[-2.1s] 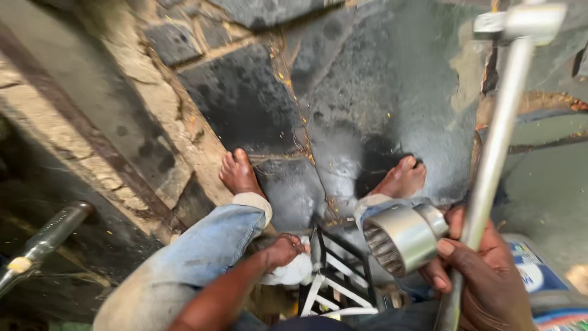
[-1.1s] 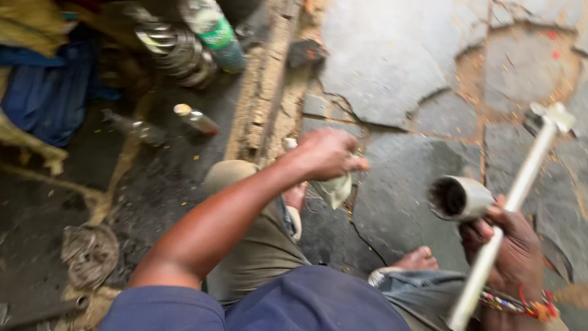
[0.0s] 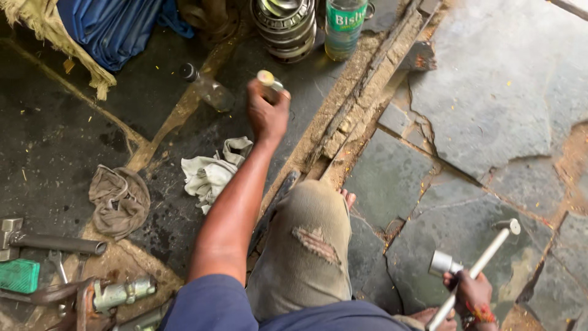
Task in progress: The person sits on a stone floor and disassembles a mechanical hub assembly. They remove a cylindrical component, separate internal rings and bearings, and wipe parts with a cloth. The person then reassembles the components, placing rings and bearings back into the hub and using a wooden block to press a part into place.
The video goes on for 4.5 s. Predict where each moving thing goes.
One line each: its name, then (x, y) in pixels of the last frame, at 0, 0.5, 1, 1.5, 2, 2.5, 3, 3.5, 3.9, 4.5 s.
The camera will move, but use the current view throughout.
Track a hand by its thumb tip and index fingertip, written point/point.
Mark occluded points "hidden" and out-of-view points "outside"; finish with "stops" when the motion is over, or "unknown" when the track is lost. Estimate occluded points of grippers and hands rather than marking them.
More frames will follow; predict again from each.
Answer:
large steel socket: (445, 265) (439, 267) (440, 268) (448, 278) (456, 290) (465, 302) stops
sliding T-handle wrench bar: (470, 274) (465, 258) (458, 250) (469, 247) stops
small yellow-capped oil bottle: (270, 86) (227, 53) (214, 25) (214, 25) (214, 25) (214, 25) (214, 25) (214, 25) (214, 25) hidden
steel pinion hub assembly with flange: (286, 26) (286, 26) (278, 20) (266, 28) (279, 92) (279, 91) (283, 90) (297, 110) (290, 116) (294, 136)
left hand: (282, 92)/(260, 80) (250, 62)/(222, 60) outside (279, 27)/(268, 20) (309, 148)/(298, 128) (267, 70)/(250, 61) (256, 93)/(242, 78) (235, 128)/(245, 134) (241, 154)/(242, 143) (288, 161)/(286, 156)
right hand: (459, 268)/(459, 267) (449, 269)/(453, 267) (445, 267)/(462, 267) (422, 229)/(432, 228) (306, 137)/(301, 143) (295, 82)/(310, 63) (309, 60)/(321, 50) (314, 66)/(317, 75) (310, 64)/(321, 70) (351, 116)/(354, 124)

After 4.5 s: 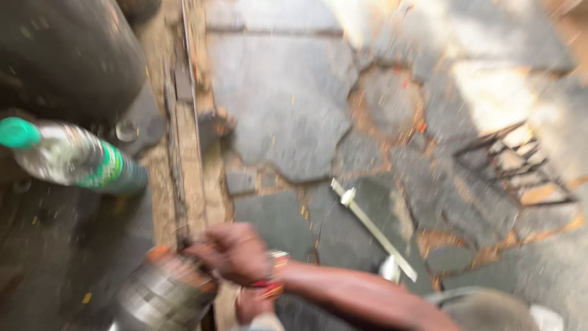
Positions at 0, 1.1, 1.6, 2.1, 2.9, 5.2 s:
steel pinion hub assembly with flange: (164, 294) (357, 238) (369, 231) (365, 222) (362, 212) (376, 208)
left hand: (182, 309)/(176, 305) (329, 206)/(312, 200) (344, 212)/(319, 206) (344, 208)/(321, 210) (334, 205)/(353, 201) outside
right hand: (194, 251)/(205, 250) (387, 213)/(377, 233) (392, 217)/(377, 224) (387, 208)/(384, 211) (361, 217)/(376, 182) (367, 222)/(375, 181)

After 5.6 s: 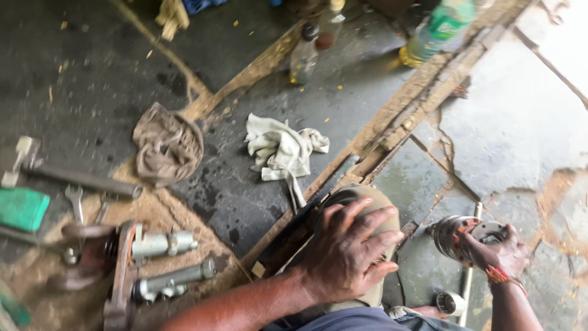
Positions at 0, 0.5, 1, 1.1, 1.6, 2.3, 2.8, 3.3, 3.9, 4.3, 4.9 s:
large steel socket: (449, 303) (449, 303) (449, 303) (449, 303) (449, 303) (449, 303) (449, 303) (429, 311) (404, 322) (397, 320) (487, 285)
sliding T-handle wrench bar: (469, 274) (469, 274) (469, 274) (469, 274) (469, 274) (469, 274) (449, 266) (448, 250) (402, 288) stops
steel pinion hub assembly with flange: (464, 239) (432, 239) (437, 242) (438, 241) (465, 254) (439, 262) (447, 268) (447, 269) (463, 280) (459, 280) (437, 269)
left hand: (392, 271)/(397, 235) (352, 246)/(352, 222) (464, 262)/(473, 227) (515, 275)/(514, 237) (476, 232)/(461, 220) (443, 240)/(435, 228) (450, 250)/(443, 243) (447, 248)/(441, 240) (455, 292)/(466, 267) (455, 293)/(458, 265) (442, 250)/(439, 247)
right hand: (460, 235)/(510, 228) (430, 227)/(470, 241) (433, 232)/(468, 233) (433, 233)/(469, 231) (443, 243)/(488, 238) (437, 300)/(440, 301) (427, 304)/(432, 305) (414, 299)/(422, 308) (403, 312)/(408, 325) (403, 311)/(402, 321) (477, 272)/(492, 282)

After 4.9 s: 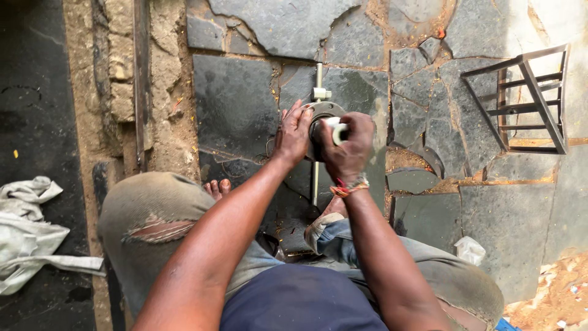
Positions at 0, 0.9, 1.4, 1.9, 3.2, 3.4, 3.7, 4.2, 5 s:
large steel socket: (333, 132) (310, 122) (308, 131) (313, 134) (334, 125) (337, 125) (339, 120) (346, 113) (355, 110)
steel pinion hub assembly with flange: (320, 131) (322, 125) (317, 131) (316, 133) (312, 130) (312, 130) (310, 128) (310, 122) (312, 117)
left hand: (309, 113)/(310, 108) (313, 107)/(314, 99) (311, 105)/(312, 98) (311, 108)/(311, 101) (305, 107)/(306, 99) (304, 107)/(305, 102) (302, 106)/(305, 103) (301, 103)/(303, 99) (305, 109)/(303, 94)
right hand: (327, 121)/(344, 119) (314, 121)/(323, 123) (313, 148)/(318, 113) (315, 153)/(331, 110) (310, 149)/(328, 107) (308, 146)/(327, 106) (309, 144)/(327, 100) (311, 140)/(335, 98) (314, 133)/(337, 95)

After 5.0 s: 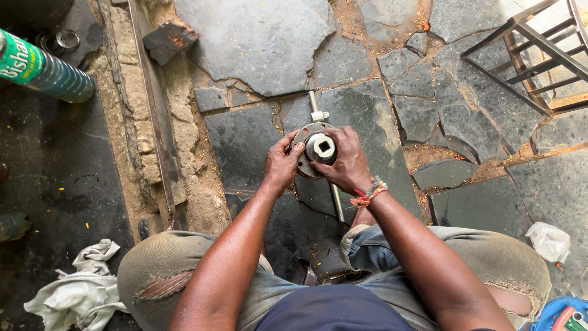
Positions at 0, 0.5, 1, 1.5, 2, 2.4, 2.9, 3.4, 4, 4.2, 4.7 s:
large steel socket: (322, 147) (318, 149) (317, 147) (318, 144) (311, 141) (308, 140) stops
steel pinion hub assembly with flange: (312, 150) (311, 152) (307, 150) (306, 145) (301, 143) (296, 142) stops
left hand: (303, 144)/(301, 131) (301, 145)/(297, 131) (299, 145)/(298, 131) (297, 143)/(295, 129) (294, 138)/(291, 124) (290, 141)/(288, 127) (289, 145)/(289, 131) stops
right hand: (312, 165)/(325, 128) (311, 168)/(323, 125) (313, 164)/(313, 122) (309, 163)/(317, 123) (308, 159)/(309, 115) (299, 158)/(306, 121) (304, 166)/(306, 122) (301, 164)/(305, 122) (300, 167)/(307, 123) (298, 167)/(306, 125) (301, 164)/(302, 124)

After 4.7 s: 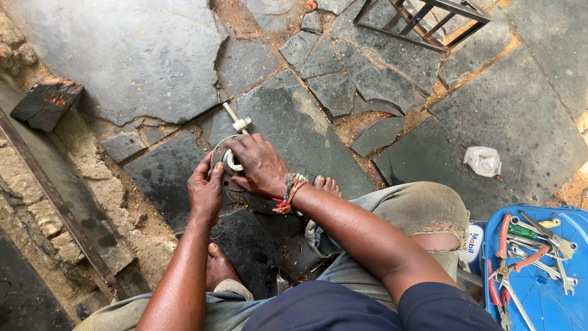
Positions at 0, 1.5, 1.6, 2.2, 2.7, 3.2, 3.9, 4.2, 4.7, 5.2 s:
large steel socket: (234, 160) (232, 156) (234, 157) (235, 157) (234, 159) (234, 157) (235, 157) (240, 156) (246, 165) (242, 151)
steel pinion hub assembly with flange: (228, 163) (230, 160) (231, 161) (233, 163) (233, 164) (233, 163) (235, 162) (238, 162) (242, 169) (240, 157)
left hand: (220, 166)/(216, 152) (222, 159)/(218, 145) (224, 160)/(219, 147) (224, 161)/(219, 148) (225, 161)/(220, 148) (224, 160)/(219, 148) (226, 160)/(221, 147) (229, 160)/(221, 145) (260, 185)/(226, 139) (262, 179)/(225, 132)
right hand: (236, 180)/(222, 143) (233, 176)/(227, 135) (239, 175)/(228, 137) (236, 175)/(231, 138) (237, 179)/(223, 134) (235, 174)/(225, 134) (238, 174)/(230, 140) (240, 173)/(237, 140) (248, 167)/(231, 151) (249, 166)/(239, 138)

